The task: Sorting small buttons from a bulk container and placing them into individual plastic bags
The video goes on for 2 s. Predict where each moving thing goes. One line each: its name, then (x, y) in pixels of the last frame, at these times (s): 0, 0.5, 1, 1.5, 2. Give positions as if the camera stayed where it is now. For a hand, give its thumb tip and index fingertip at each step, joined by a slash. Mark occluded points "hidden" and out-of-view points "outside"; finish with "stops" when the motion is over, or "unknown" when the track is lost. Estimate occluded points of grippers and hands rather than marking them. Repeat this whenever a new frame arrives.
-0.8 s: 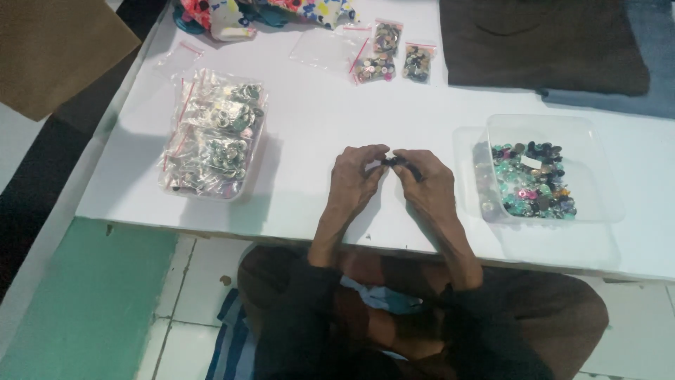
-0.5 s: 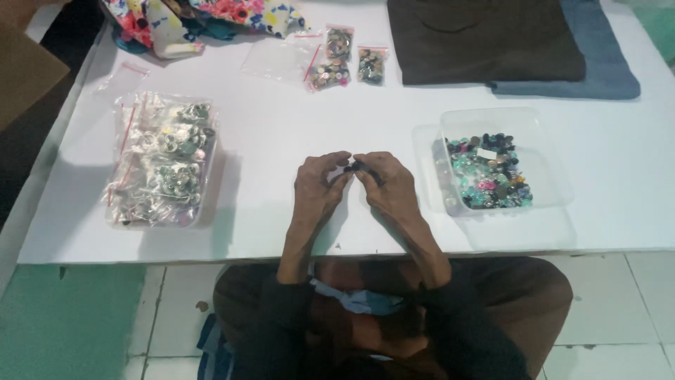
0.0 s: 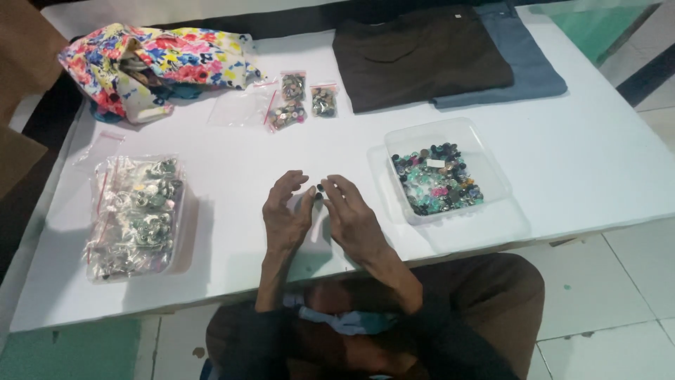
left hand: (314, 190)/(306, 176) (419, 161)/(426, 158) (408, 166)/(413, 151) (420, 165)/(427, 156) (426, 166)/(432, 159)
right hand: (327, 200)/(322, 180) (431, 157)/(422, 153) (432, 168)/(431, 166) (447, 155)/(435, 152) (444, 165)/(440, 160)

